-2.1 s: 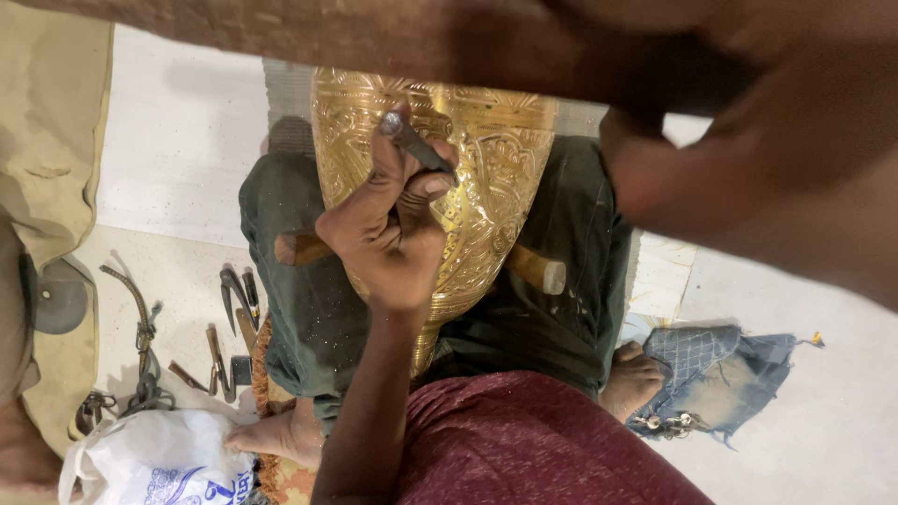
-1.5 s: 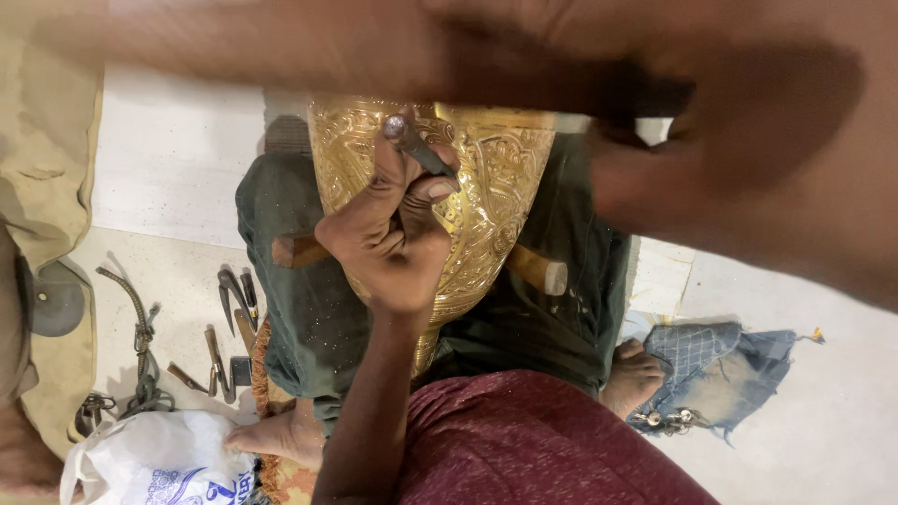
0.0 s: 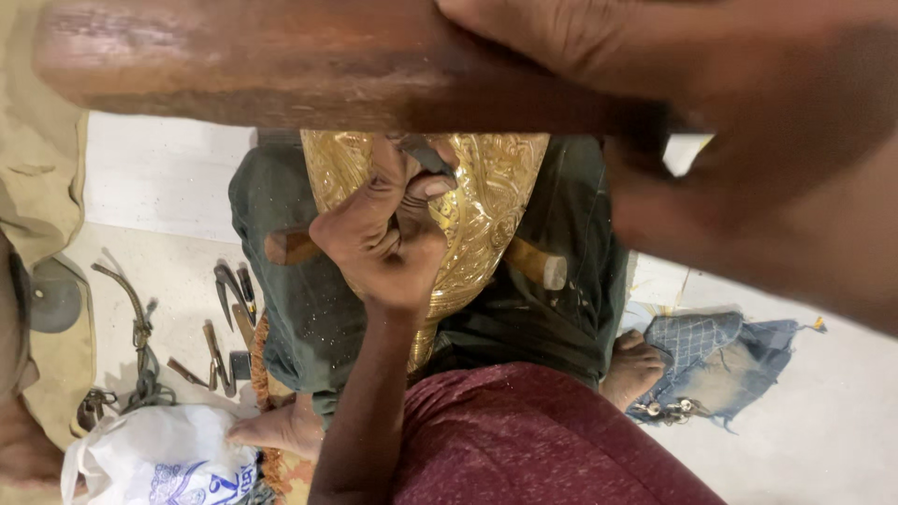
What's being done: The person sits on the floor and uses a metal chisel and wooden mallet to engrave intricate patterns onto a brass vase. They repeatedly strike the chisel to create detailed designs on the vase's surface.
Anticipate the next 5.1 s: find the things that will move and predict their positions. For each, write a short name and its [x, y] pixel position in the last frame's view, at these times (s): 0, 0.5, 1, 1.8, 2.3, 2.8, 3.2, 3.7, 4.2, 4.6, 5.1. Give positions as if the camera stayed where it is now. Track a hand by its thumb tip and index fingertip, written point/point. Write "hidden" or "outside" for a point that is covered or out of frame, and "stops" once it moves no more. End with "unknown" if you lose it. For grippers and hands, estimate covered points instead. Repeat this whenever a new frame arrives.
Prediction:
dark metal chisel: [425, 154] [436, 168] [422, 154] [418, 158] [426, 154] [432, 163] [434, 157] [443, 165] [450, 167] [458, 180] [462, 190]
wooden mallet stick: [351, 67] [425, 108] [643, 46] [516, 40] [369, 40] [469, 18] [416, 73] [379, 30] [403, 17] [453, 110] [455, 129]
left hand: [412, 170]/[398, 128] [409, 182]/[420, 145] [407, 184]/[403, 133] [406, 180]/[389, 129] [430, 213]/[401, 136] [413, 206]/[402, 138] [426, 204]/[411, 135] [421, 214]/[416, 131] [426, 213]/[423, 139] [440, 211]/[437, 147] [443, 218]/[455, 168]
right hand: [630, 170]/[590, 107] [591, 147]/[551, 79] [645, 146]/[568, 75] [635, 145]/[626, 62] [616, 146]/[567, 75] [613, 136]/[572, 55] [662, 149]/[576, 61] [641, 154]/[531, 29] [642, 156]/[558, 47] [656, 165]/[576, 73] [647, 158]/[616, 129]

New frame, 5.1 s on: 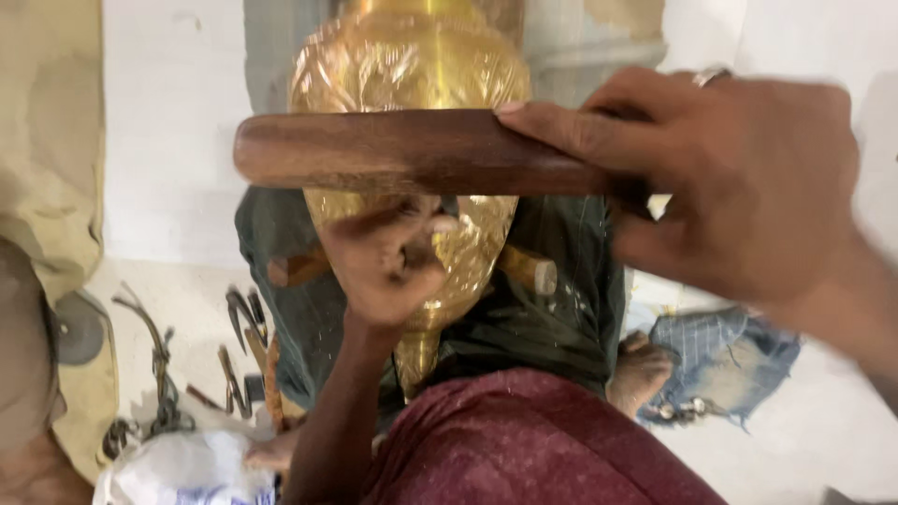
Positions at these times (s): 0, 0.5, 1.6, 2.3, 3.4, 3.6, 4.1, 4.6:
dark metal chisel: [449, 205] [454, 213] [462, 213] [472, 210] [481, 217] stops
wooden mallet stick: [432, 151] [453, 158] [463, 154] [651, 170] [549, 190] [793, 130] [735, 153] [538, 170]
left hand: [434, 232]/[440, 185] [439, 247]/[429, 193] [435, 256]/[456, 217] [438, 258]/[457, 231] [440, 259]/[458, 238] [438, 261]/[468, 214] [434, 269]/[455, 241] [430, 254]/[470, 212]
right hand: [612, 165]/[573, 143] [627, 185]/[582, 115] [625, 201]/[586, 145] [647, 221]/[643, 170] [657, 235]/[668, 228] [670, 231]/[688, 216] [674, 222]/[686, 231] [671, 228]/[675, 248]

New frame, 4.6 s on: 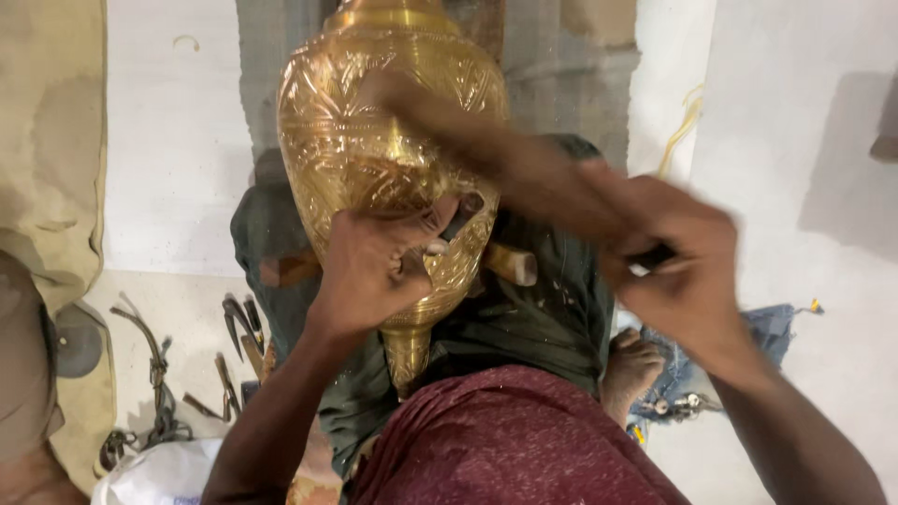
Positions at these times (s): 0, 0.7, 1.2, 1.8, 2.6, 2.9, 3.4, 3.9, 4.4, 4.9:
dark metal chisel: [459, 219] [458, 226] [452, 240] [435, 236] [463, 242] [467, 237] [463, 235] [462, 238] stops
wooden mallet stick: [512, 166] [713, 113] [501, 206] [743, 216] [567, 257] [609, 208] [534, 186] [566, 190] [650, 194] [576, 238]
left hand: [414, 250]/[451, 209] [420, 263]/[443, 231] [413, 262]/[451, 223] [405, 256]/[428, 229] [408, 257]/[439, 251] [408, 258]/[442, 253] [413, 256]/[442, 251] [404, 268]/[436, 255] [404, 270]/[437, 261] [407, 259]/[435, 261]
right hand: [639, 216]/[643, 234] [616, 225]/[621, 183] [605, 276]/[592, 240] [620, 287]/[641, 256] [558, 349]/[579, 322] [589, 317]/[603, 294] [591, 283]/[591, 266] [584, 283]/[596, 287] [576, 300]/[602, 317] [557, 289]/[564, 272]

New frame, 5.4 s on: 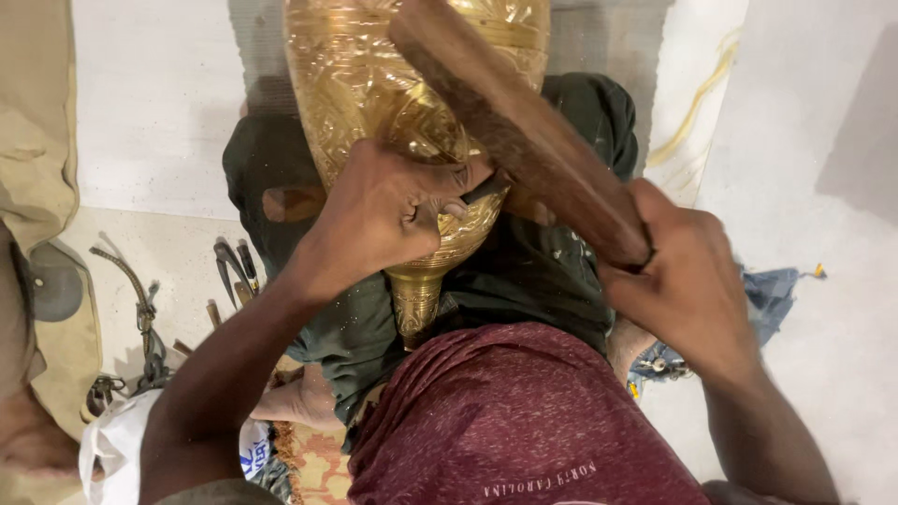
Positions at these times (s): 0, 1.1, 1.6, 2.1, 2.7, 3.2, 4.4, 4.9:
dark metal chisel: [484, 188] [499, 186] [504, 190] [502, 198] [503, 201] [505, 203] [501, 209] [507, 215]
wooden mallet stick: [516, 133] [605, 187] [590, 145] [649, 188] [605, 221] [614, 161] [637, 173] [674, 218]
left hand: [428, 211]/[470, 185] [444, 202]/[508, 162] [439, 196]/[504, 176] [452, 185]/[508, 183] [460, 194]/[501, 192] [450, 193]/[500, 192] [485, 206]/[463, 213] [445, 195]/[466, 206]
right hand: [601, 266]/[620, 247] [599, 258]/[622, 250] [591, 279]/[604, 260] [570, 280]/[586, 263] [584, 284]/[610, 277] [572, 291]/[587, 288] [558, 289]/[572, 277] [550, 285]/[573, 274]

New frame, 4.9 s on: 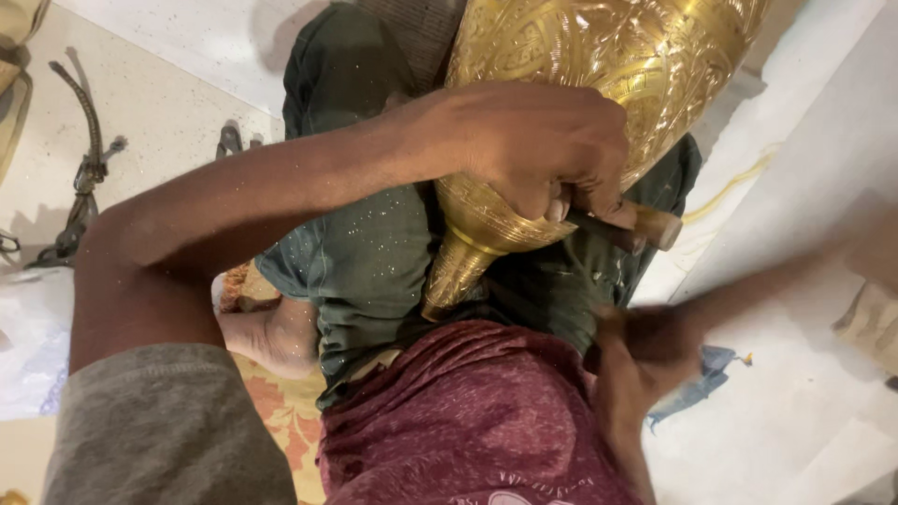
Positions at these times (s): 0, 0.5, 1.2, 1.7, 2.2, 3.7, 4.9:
dark metal chisel: [605, 229] [601, 239] [587, 247] [583, 247] [570, 240] [574, 252] [553, 24]
wooden mallet stick: [751, 288] [760, 391] [758, 419] [756, 426] [728, 432] [694, 330] [602, 266]
left hand: [547, 185]/[565, 204] [548, 203]/[566, 199] [572, 227]/[534, 198] [555, 202]/[538, 178] [561, 221]/[534, 181] [563, 230]/[552, 206] [541, 73]/[565, 68]
right hand: [598, 307]/[626, 305] [602, 315]/[618, 318] [589, 319]/[596, 316] [607, 318]/[640, 328] [599, 324]/[625, 335] [600, 322]/[602, 344] [527, 313]/[551, 298]

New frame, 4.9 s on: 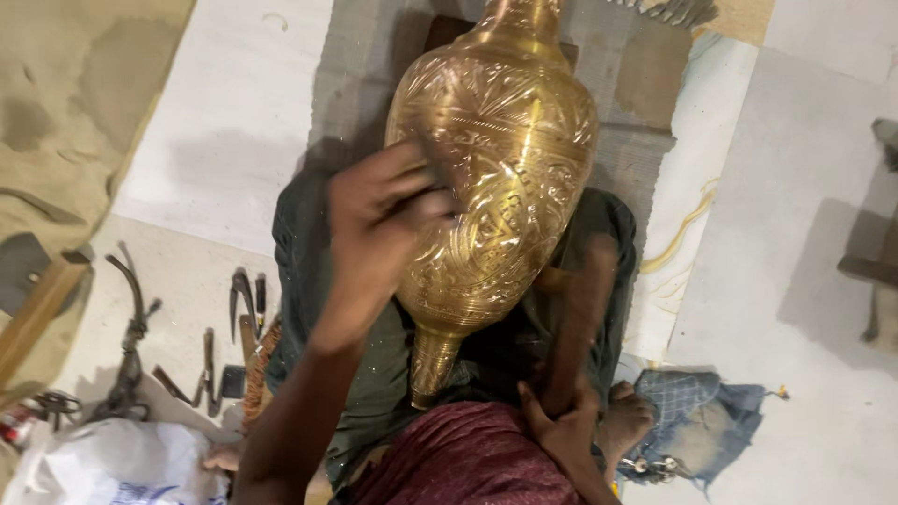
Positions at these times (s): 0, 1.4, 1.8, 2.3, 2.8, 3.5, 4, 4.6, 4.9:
dark metal chisel: [438, 166] [572, 251] [571, 251] [565, 245] [564, 240] [556, 239] [553, 238] [550, 237] [544, 233]
wooden mallet stick: [579, 325] [679, 305] [740, 280] [625, 259] [733, 277] [731, 282] [612, 279] [698, 275] [683, 300]
left hand: [442, 197]/[454, 192] [524, 231]/[597, 228] [515, 233]/[591, 230] [507, 225]/[579, 224] [510, 225]/[583, 216] [500, 228]/[567, 211] [497, 233]/[565, 215] [483, 244]/[558, 212] [480, 244]/[554, 207]
right hand: [521, 384]/[540, 365] [580, 388]/[592, 380] [598, 361]/[614, 349] [591, 367]/[605, 348] [610, 353]/[633, 363] [614, 345]/[634, 332] [614, 349]/[632, 342] [627, 354]/[644, 346] [621, 331]/[640, 319]

